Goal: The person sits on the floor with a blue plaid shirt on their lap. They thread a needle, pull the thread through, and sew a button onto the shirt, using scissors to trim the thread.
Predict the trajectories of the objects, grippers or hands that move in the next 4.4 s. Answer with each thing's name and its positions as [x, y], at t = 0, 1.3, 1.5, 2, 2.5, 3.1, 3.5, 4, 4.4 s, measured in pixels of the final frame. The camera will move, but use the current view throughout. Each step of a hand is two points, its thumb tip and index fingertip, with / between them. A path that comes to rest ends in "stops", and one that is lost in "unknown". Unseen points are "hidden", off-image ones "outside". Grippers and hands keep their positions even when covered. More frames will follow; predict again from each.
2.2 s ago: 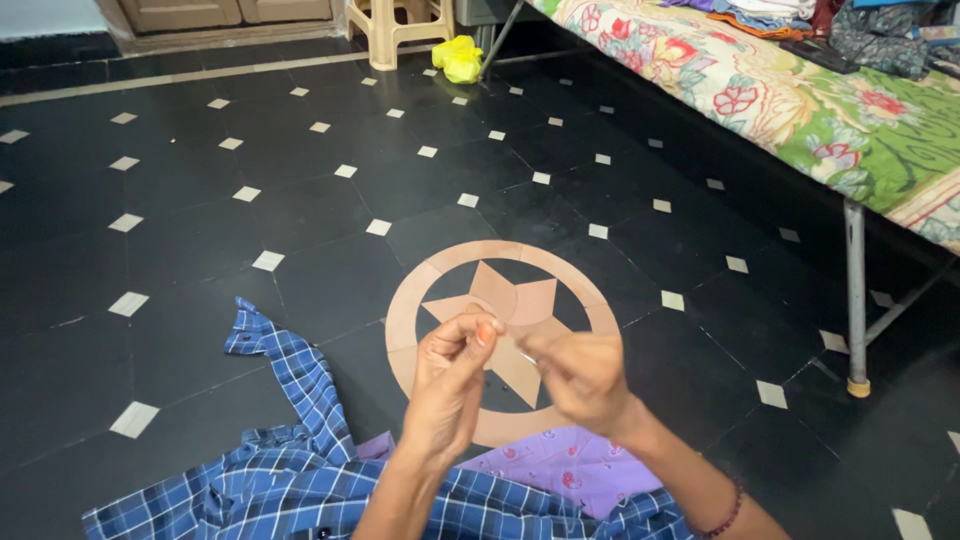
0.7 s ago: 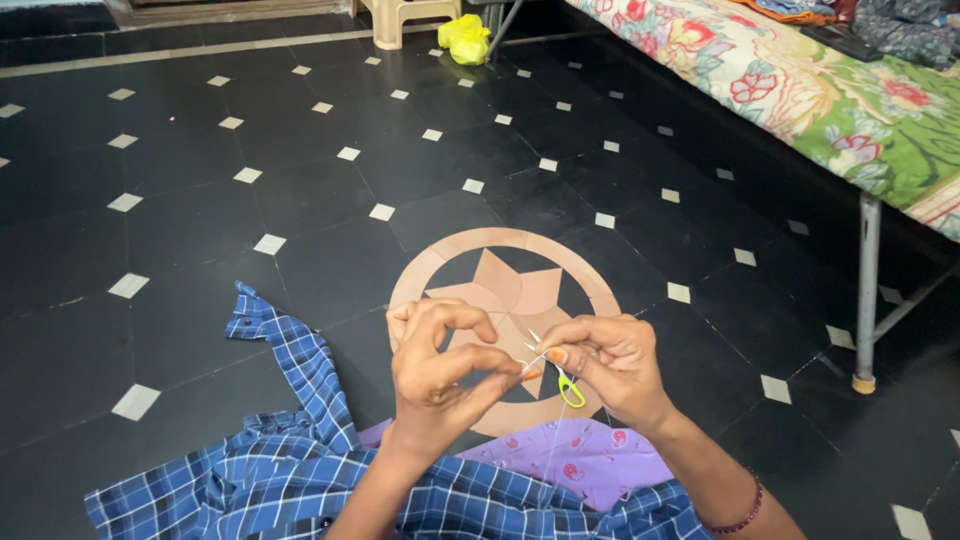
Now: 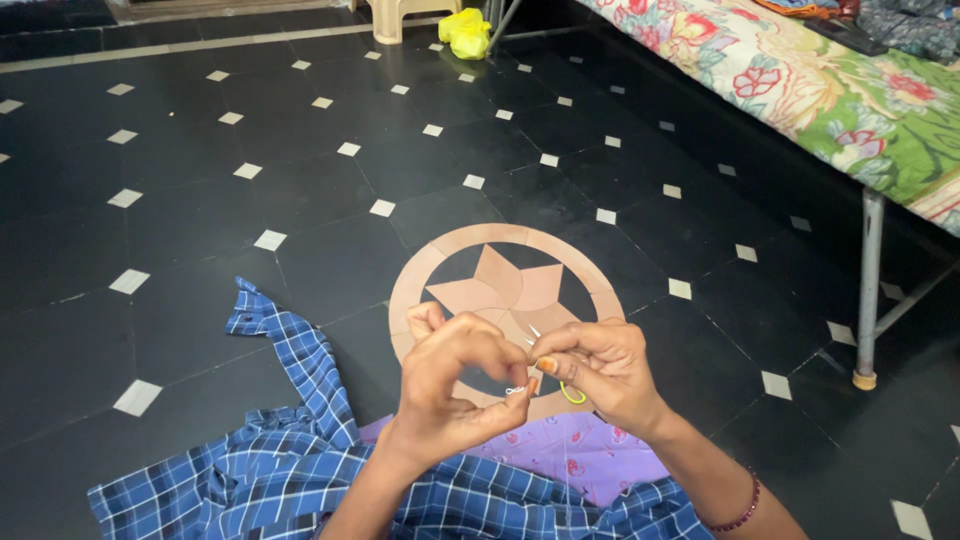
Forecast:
needle with white thread: [533, 369] [577, 319] [582, 307] [574, 310] [547, 338] [606, 386] [530, 446] [663, 434] [713, 417]
left hand: [527, 386]/[500, 376] [552, 360]/[545, 346] [558, 375]/[552, 347] [557, 354]/[558, 328] [548, 354]/[553, 327] [470, 423]/[473, 404] [511, 452]/[518, 445] [455, 464]/[458, 465] [361, 456]/[363, 453]
right hand: [546, 365]/[535, 361] [597, 307]/[588, 295] [598, 303]/[589, 291] [589, 311]/[581, 301] [559, 339]/[547, 336] [591, 399]/[585, 392] [527, 452]/[521, 448] [712, 430]/[706, 427] [783, 417]/[781, 419]

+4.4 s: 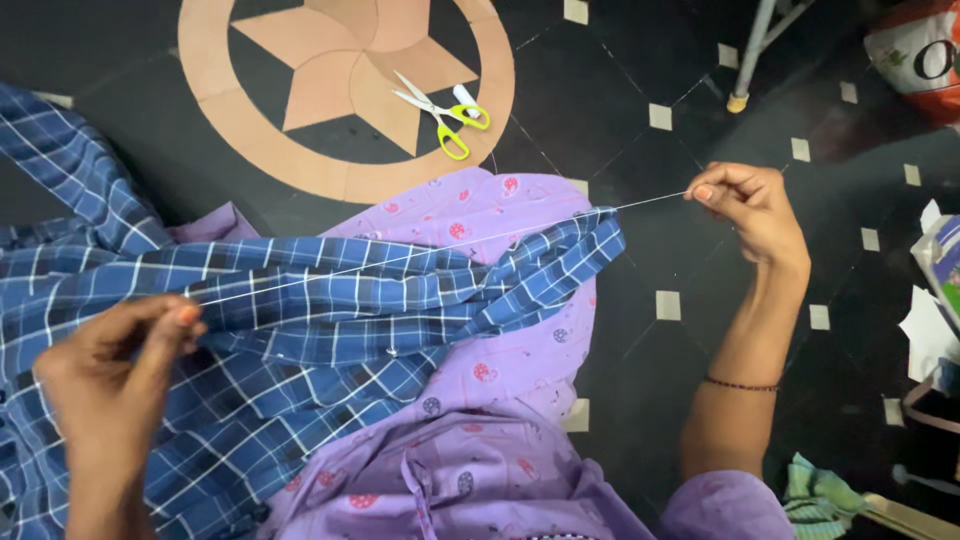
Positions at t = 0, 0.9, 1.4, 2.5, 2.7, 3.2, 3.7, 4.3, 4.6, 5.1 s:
blue plaid shirt: [240, 353] [240, 353] [259, 393] [198, 420] [205, 377] [202, 332] [236, 308] [258, 313] [250, 322] [259, 313]
needle with white thread: [630, 204] [598, 254] [584, 277] [628, 243] [609, 219] [604, 180] [524, 258] [535, 253] [540, 251] [548, 248]
left hand: [180, 313]/[184, 306] [391, 366]/[386, 328] [321, 283]/[323, 284] outside outside [487, 397]/[512, 323] [508, 309]/[507, 265] [498, 295]/[489, 290] [494, 283]/[486, 279] [490, 291]/[490, 271]

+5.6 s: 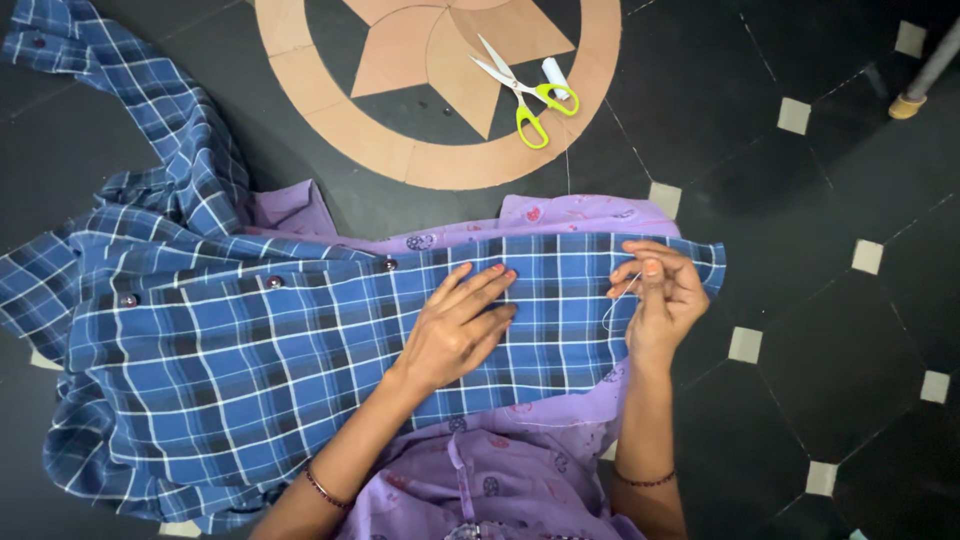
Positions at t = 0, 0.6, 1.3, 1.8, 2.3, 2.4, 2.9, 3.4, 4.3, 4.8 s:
blue plaid shirt: [293, 337] [293, 337] [281, 331] [254, 323] [268, 337] [269, 334] [279, 334] [284, 330] [271, 326] [256, 339]
needle with white thread: [627, 288] [641, 290] [695, 311] [611, 268] hidden hidden hidden hidden [547, 153] [552, 274]
left hand: [504, 327]/[511, 312] [496, 322]/[502, 311] [478, 270]/[492, 243] [492, 261]/[491, 252] [492, 264]/[492, 261] [491, 262]/[492, 260] [493, 263]/[492, 260] [495, 262]/[495, 259] [495, 246]/[505, 244] [495, 262]/[505, 264]
right hand: [652, 260]/[642, 259] [668, 268]/[659, 261] [736, 280]/[737, 279] [617, 243]/[612, 237] [571, 29]/outside [520, 46]/[504, 23] [456, 101]/[458, 98] [467, 105]/[462, 105] [538, 162]/[544, 157] [551, 276]/[554, 266]

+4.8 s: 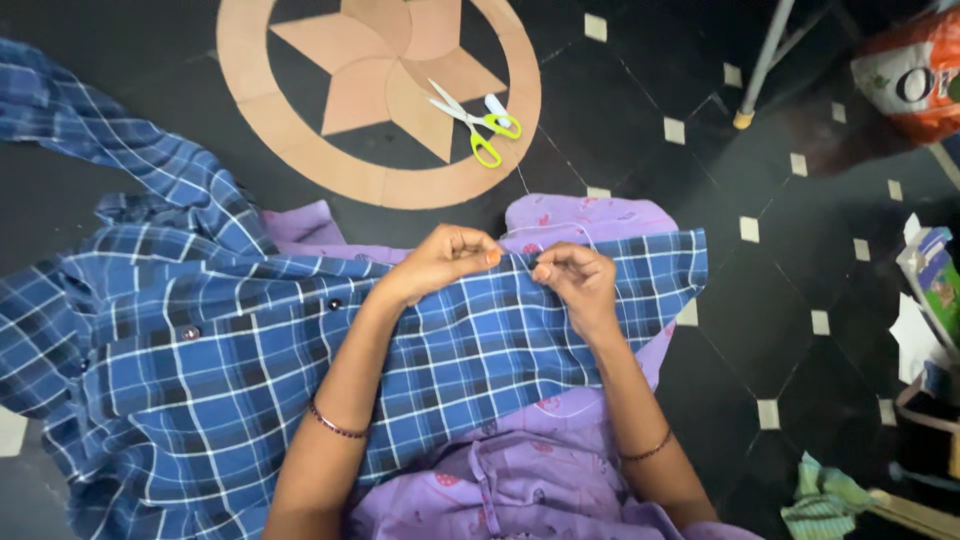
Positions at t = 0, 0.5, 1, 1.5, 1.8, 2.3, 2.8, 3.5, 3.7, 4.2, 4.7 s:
blue plaid shirt: [278, 360] [266, 351] [275, 348] [284, 342] [287, 338] [283, 330] [294, 350] [306, 342] [308, 340] [318, 336] [345, 323]
needle with white thread: [543, 267] [758, 323] [632, 302] [635, 296] [637, 297] [642, 293] [591, 253] [592, 244] [592, 242] [592, 235] [627, 250]
small dark button: hidden hidden hidden hidden hidden hidden [564, 248] [543, 238] [540, 240] [574, 246] [626, 250]
left hand: [495, 261]/[501, 265] [492, 264]/[496, 272] [491, 259]/[495, 265] [497, 251]/[501, 256] [498, 252]/[505, 255] [515, 239]/[518, 232] [536, 286]/[551, 243] [527, 241]/[526, 241] [525, 244]/[524, 242] [555, 257]/[557, 246] [614, 256]/[616, 247]
right hand: [542, 268]/[544, 260] [936, 318]/[903, 293] [540, 258]/[540, 252] [521, 259]/[524, 260] [519, 257]/[521, 259] [530, 245]/[531, 245] [562, 246]/[569, 247] [621, 235]/[611, 227] [659, 226]/[657, 191] [576, 269]/[562, 239] [620, 265]/[622, 254]

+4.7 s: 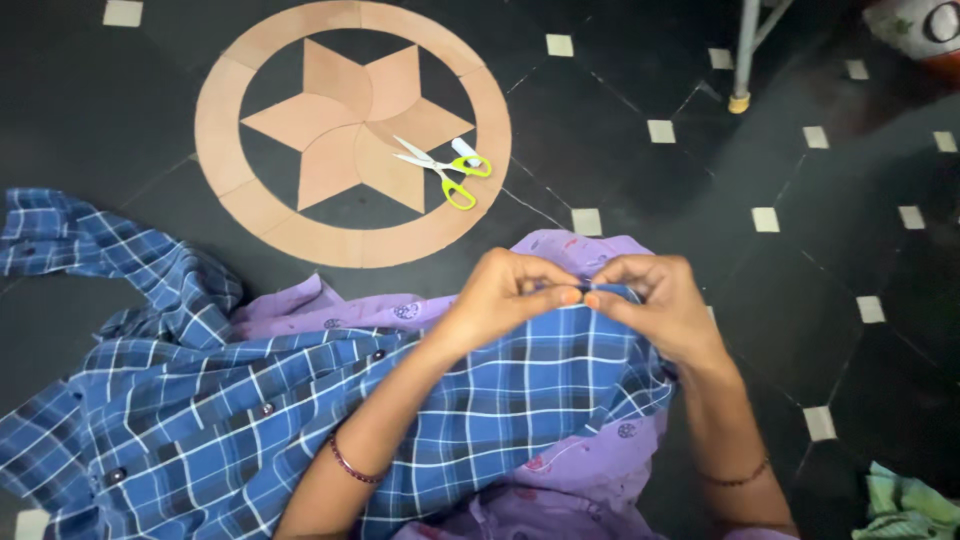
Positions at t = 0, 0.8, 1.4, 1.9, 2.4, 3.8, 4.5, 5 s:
blue plaid shirt: [307, 408] [281, 416] stops
needle with white thread: [597, 285] [551, 283] [565, 281] [540, 287] [539, 289] [548, 300] stops
small dark button: [582, 294] [534, 288] [527, 295] [527, 296] [530, 299] [539, 308] stops
left hand: [577, 297]/[582, 286] [526, 294]/[526, 288] [517, 296]/[516, 287] [515, 297]/[515, 291] [519, 301]/[519, 295] [527, 311]/[531, 302] stops
right hand: [591, 302]/[592, 289] [547, 295]/[546, 286] [557, 262]/[542, 249] [545, 294]/[539, 292] [544, 294]/[536, 293] [550, 303]/[548, 302] stops

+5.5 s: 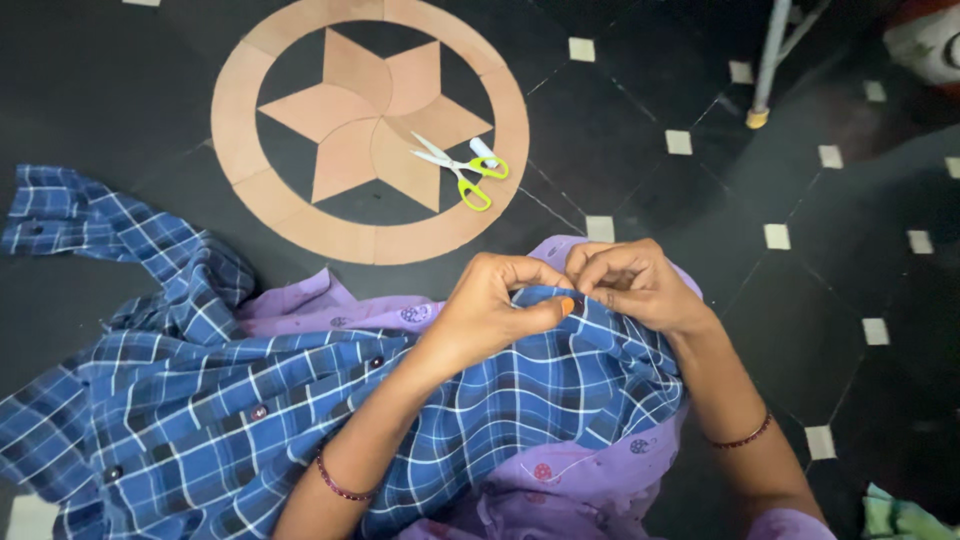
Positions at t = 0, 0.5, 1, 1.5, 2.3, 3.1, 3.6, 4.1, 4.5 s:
blue plaid shirt: [300, 408] [276, 421] [289, 424] [293, 418] [293, 419] [297, 411] stops
needle with white thread: [583, 295] [581, 302] [574, 301] [573, 309] [567, 310] [555, 322] stops
small dark button: [576, 306] [562, 316] [561, 314] [561, 320] [558, 322] [538, 327] stops
left hand: [565, 307]/[571, 300] [550, 322]/[550, 298] [548, 316]/[554, 310] [545, 322]/[553, 314] [546, 324]/[553, 314] [536, 336]/[546, 325] [534, 333]/[544, 320] stops
right hand: [589, 302]/[585, 298] [583, 305]/[583, 304] [580, 306]/[577, 300] [576, 313]/[575, 308] [572, 313]/[571, 310] [569, 332]/[563, 324] [563, 332]/[561, 328] stops

